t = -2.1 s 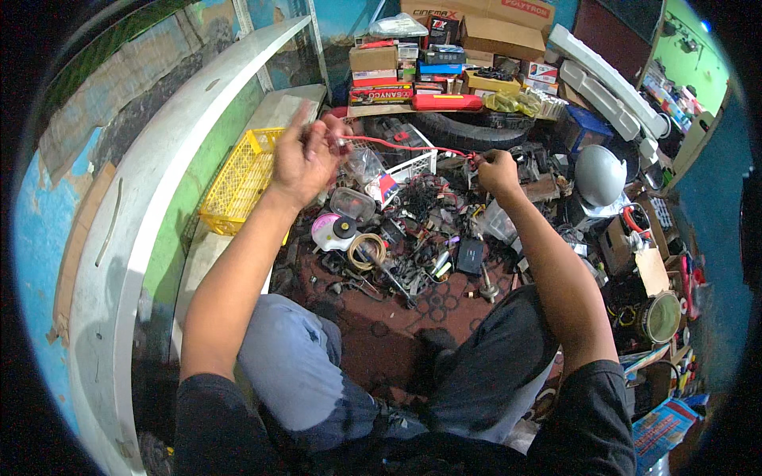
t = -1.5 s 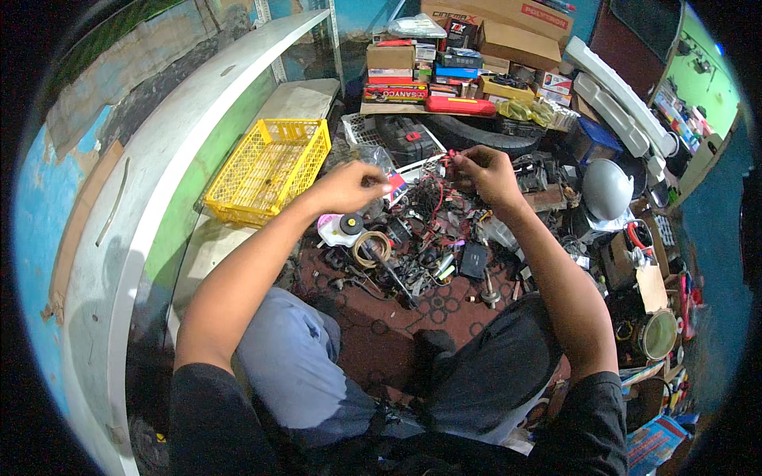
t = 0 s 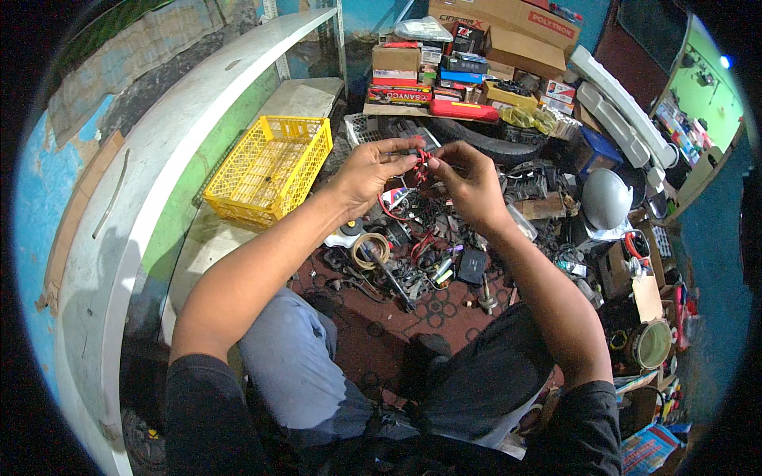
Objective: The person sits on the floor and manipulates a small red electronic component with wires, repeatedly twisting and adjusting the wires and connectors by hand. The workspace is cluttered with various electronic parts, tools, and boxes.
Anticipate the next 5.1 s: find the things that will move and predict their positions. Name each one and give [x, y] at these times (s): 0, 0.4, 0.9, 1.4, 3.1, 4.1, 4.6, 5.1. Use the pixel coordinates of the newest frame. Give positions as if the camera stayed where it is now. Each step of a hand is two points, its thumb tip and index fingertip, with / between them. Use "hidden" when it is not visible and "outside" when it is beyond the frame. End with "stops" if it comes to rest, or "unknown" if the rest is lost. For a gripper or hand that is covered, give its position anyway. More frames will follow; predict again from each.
left hand: [413, 161]/[421, 148] [414, 177]/[420, 158] [415, 182]/[422, 168] [418, 172]/[424, 165] [405, 172]/[418, 153] [399, 161]/[402, 155] [411, 179]/[417, 168] [402, 166]/[405, 156]
right hand: [427, 165]/[428, 161] [430, 182]/[429, 169] [425, 192]/[429, 180] [431, 172]/[439, 165] [418, 187]/[423, 193] [455, 160]/[452, 179] [428, 187]/[432, 179] [444, 179]/[440, 175]

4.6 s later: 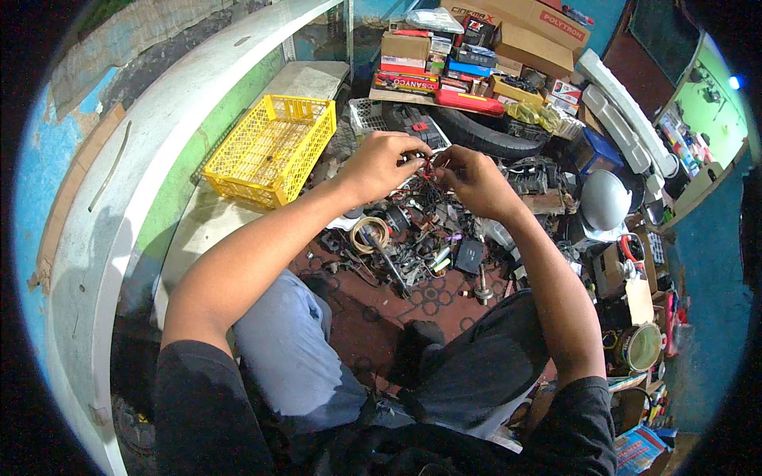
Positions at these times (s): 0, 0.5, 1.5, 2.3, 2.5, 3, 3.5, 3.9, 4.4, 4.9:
red and black wire bundle: [429, 170] [424, 158] [407, 153] [442, 147] [424, 139] [399, 153] [410, 149] [417, 143] [425, 128] [405, 146]
left hand: [422, 163]/[429, 152] [413, 149]/[417, 140] [402, 137]/[404, 122] [376, 123]/[376, 115] [369, 116]/[371, 106] [394, 129]/[392, 120] [408, 140]/[402, 139] [404, 137]/[401, 133] [366, 132]/[367, 126] [394, 140]/[395, 129]
right hand: [438, 172]/[442, 164] [455, 165]/[450, 161] [424, 197]/[420, 176] [551, 118]/[529, 123] [481, 155]/[473, 155] [405, 184]/[423, 162] [391, 162]/[405, 161] [419, 153]/[424, 130] [505, 111]/[503, 117] [442, 150]/[440, 131]

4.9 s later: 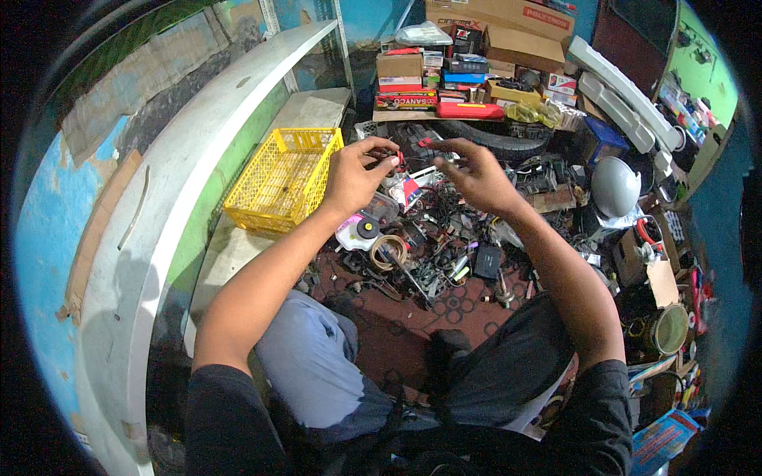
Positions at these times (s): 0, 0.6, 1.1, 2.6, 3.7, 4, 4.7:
red and black wire bundle: [407, 164] [422, 153] [413, 153] [416, 162] [419, 178] [428, 172] [431, 191]
left hand: [396, 160]/[396, 150] [398, 149]/[406, 142] [404, 150]/[413, 139] [415, 158]/[418, 165] [418, 167]/[422, 171] [416, 172]/[421, 175] [420, 182]/[422, 178]
right hand: [442, 164]/[439, 145] [448, 147]/[442, 148] [423, 165]/[417, 173] [429, 166]/[436, 168] [434, 158]/[436, 163] [439, 154]/[440, 171] [440, 193]/[441, 203]

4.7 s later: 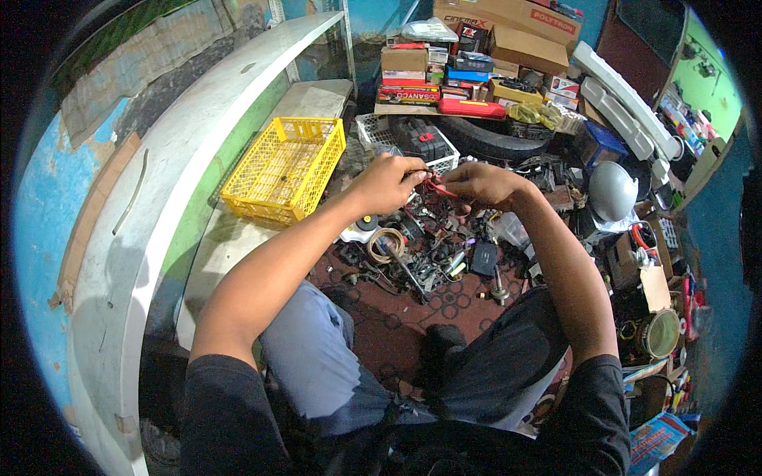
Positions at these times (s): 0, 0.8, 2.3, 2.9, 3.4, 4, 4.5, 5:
red and black wire bundle: [433, 186] [435, 172] [408, 164] [426, 167] [433, 165] [433, 155] [427, 154] [426, 149]
left hand: [424, 176]/[425, 172] [411, 165]/[410, 160] [398, 159]/[398, 159] [411, 150]/[408, 150] [420, 150]/[420, 146] [417, 163]/[418, 147] [410, 146]/[410, 141] [413, 146]/[420, 142]
right hand: [443, 188]/[443, 198] [460, 162]/[455, 172] [481, 151]/[483, 152] [448, 155]/[448, 157] [455, 138]/[450, 136] [466, 150]/[460, 141] [454, 153]/[452, 151] [454, 149]/[456, 144]

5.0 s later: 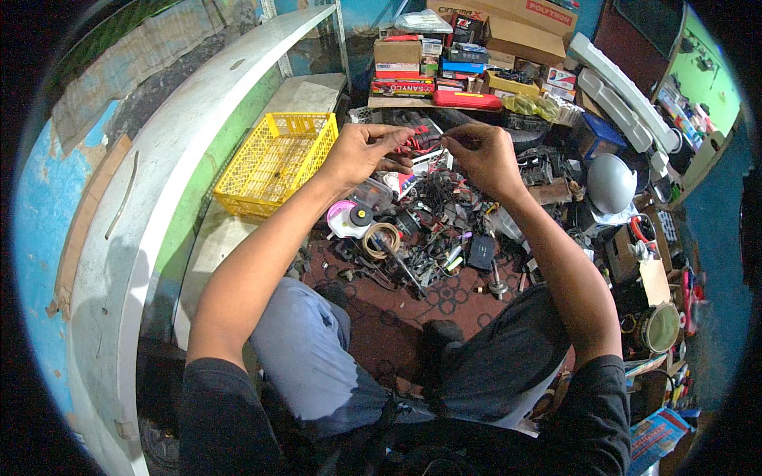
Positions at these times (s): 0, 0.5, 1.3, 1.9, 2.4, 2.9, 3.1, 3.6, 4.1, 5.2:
red and black wire bundle: [419, 142] [420, 141] [421, 156] [420, 158] [430, 160] [428, 161] [429, 154] [417, 165] [431, 141] [419, 155]
left hand: [405, 139]/[413, 135] [411, 145]/[417, 127] [418, 155]/[421, 141] [412, 155]/[420, 146] [417, 177]/[411, 167] [427, 165]/[411, 161] [429, 165]/[418, 164] [406, 142]/[405, 154] [408, 132]/[421, 137] [371, 88]/[376, 110]
right hand: [448, 141]/[450, 137] [432, 147]/[428, 154] [430, 141]/[424, 149] [423, 164]/[429, 159] [430, 162]/[431, 159] [432, 142]/[432, 147] [442, 136]/[441, 140] [454, 127]/[449, 138] [425, 150]/[427, 144] [433, 159]/[433, 168]

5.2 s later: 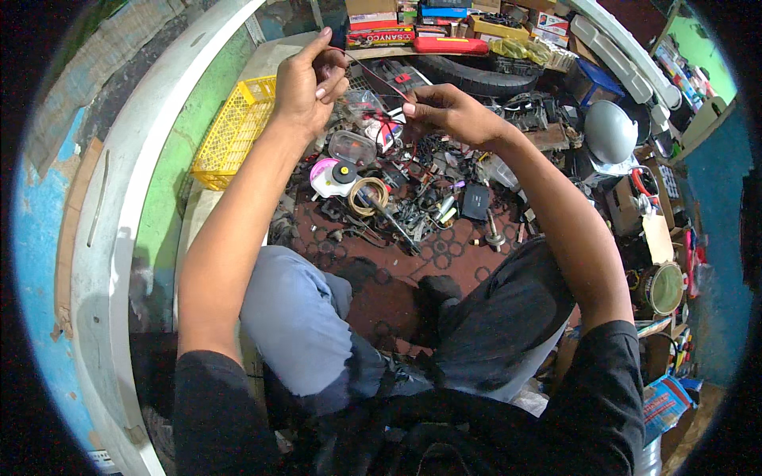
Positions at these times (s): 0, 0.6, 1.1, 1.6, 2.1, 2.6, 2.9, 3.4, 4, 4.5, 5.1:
red and black wire bundle: [391, 101] [405, 70] [419, 80] [468, 82] [440, 96] [434, 78] [459, 74] [445, 85] [432, 74] [410, 78] [395, 85]
left hand: [328, 36]/[337, 58] [375, 126]/[362, 122] [355, 110]/[349, 95] [362, 124]/[360, 102] [413, 135]/[423, 98] [383, 108]/[377, 99] [349, 87]/[351, 80] [410, 128]/[402, 83] [349, 66]/[371, 79] [362, 89]/[385, 91] [364, 84]/[381, 91]
right hand: [407, 104]/[409, 114] [468, 48]/[460, 65] [485, 61]/[481, 74] [506, 62]/[488, 62] [463, 47]/[443, 58] [500, 54]/[495, 62] [524, 51]/[520, 59] [471, 45]/[473, 62] [520, 54]/[519, 62] [444, 85]/[443, 90] [421, 82]/[432, 91]

